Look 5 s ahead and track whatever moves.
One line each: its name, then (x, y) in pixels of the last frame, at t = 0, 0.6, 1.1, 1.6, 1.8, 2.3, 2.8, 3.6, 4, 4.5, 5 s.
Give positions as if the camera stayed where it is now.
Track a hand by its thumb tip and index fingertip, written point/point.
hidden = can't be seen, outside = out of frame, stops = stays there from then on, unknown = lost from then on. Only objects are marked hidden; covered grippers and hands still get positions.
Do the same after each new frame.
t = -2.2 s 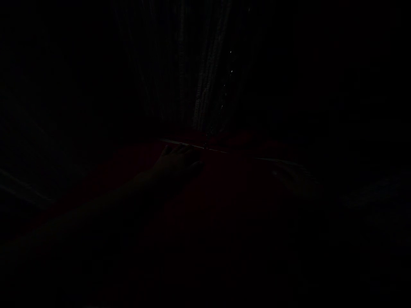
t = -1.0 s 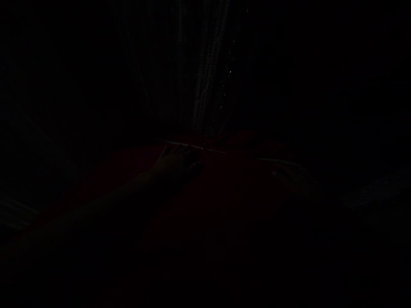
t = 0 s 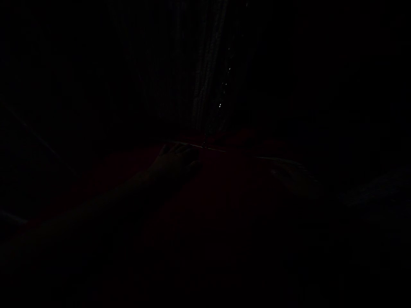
left hand: (200, 162)/(199, 153) (199, 161)/(199, 153) (199, 162)/(198, 153) (225, 160)/(224, 158) (232, 170)/(231, 157) (242, 171)/(239, 162) (245, 175)/(240, 160) (247, 174)/(240, 160) (246, 175)/(240, 160) (242, 171)/(237, 159) (246, 174)/(239, 161)
right hand: (269, 169)/(270, 164) (271, 169)/(271, 162) (272, 170)/(269, 161) (253, 163)/(251, 157) (243, 167)/(244, 157) (250, 169)/(250, 159) (253, 170)/(252, 160) stops

